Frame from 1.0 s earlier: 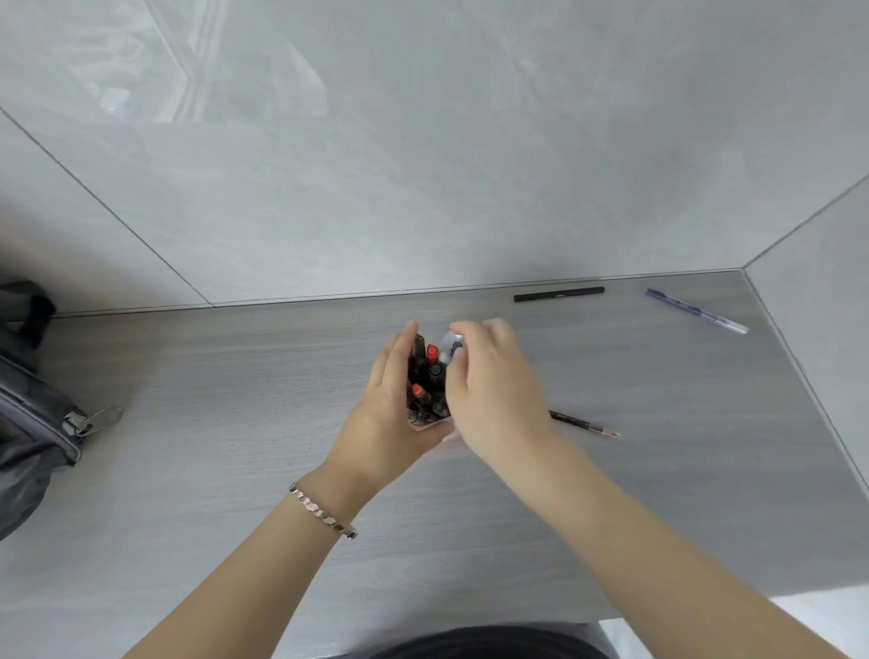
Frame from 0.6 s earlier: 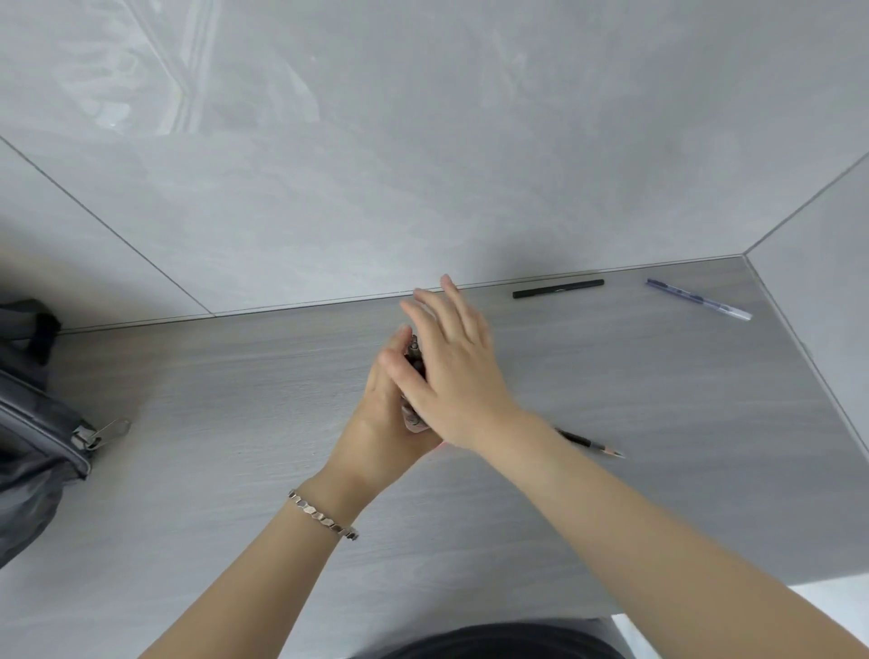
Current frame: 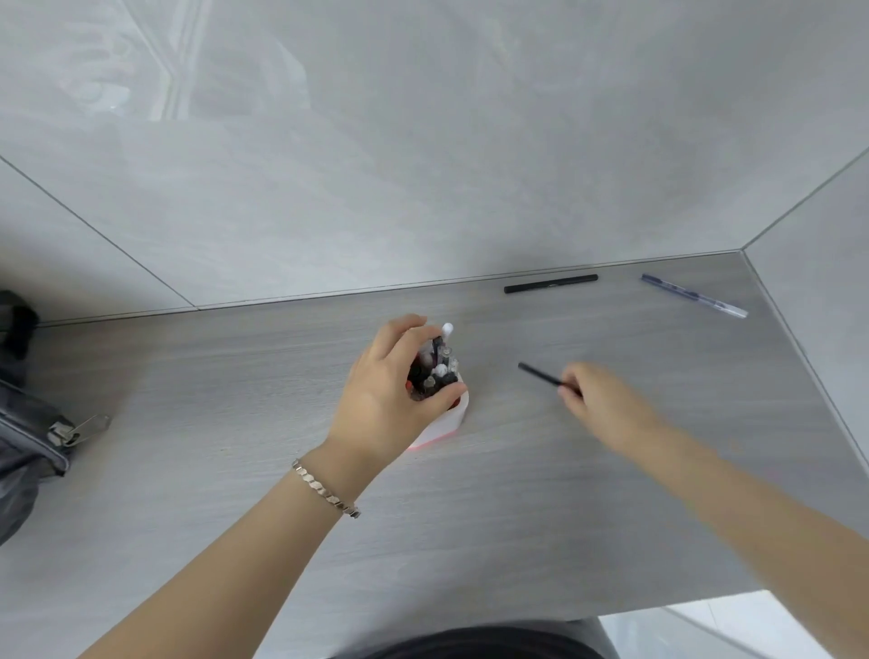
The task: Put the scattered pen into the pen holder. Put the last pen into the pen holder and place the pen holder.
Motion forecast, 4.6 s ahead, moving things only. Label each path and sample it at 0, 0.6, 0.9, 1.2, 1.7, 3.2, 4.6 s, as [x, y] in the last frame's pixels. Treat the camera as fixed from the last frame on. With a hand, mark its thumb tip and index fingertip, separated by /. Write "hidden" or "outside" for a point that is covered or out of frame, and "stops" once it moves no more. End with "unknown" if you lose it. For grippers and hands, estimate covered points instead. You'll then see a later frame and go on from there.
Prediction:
black pen with gold lettering: [554, 380] [533, 303] [569, 298] [464, 371] [477, 412] hidden hidden
plain black pen: [550, 284] [546, 295] [551, 309] [483, 375] [478, 404] hidden hidden
blue pen with clear cap: [694, 296] [694, 296] [694, 296] [694, 296] [694, 296] [694, 296] [461, 350]
left hand: [465, 390]/[449, 330] [462, 379]/[449, 326] [460, 383]/[452, 327] [443, 375]/[451, 342] [438, 374]/[451, 327] [524, 390]/[500, 288] [423, 411]/[380, 313]
right hand: [560, 387]/[564, 384] [548, 311]/[552, 306] [534, 347]/[546, 329] [476, 396]/[478, 393] [505, 405]/[530, 429] [650, 339]/[642, 324] [464, 341]/[455, 346]

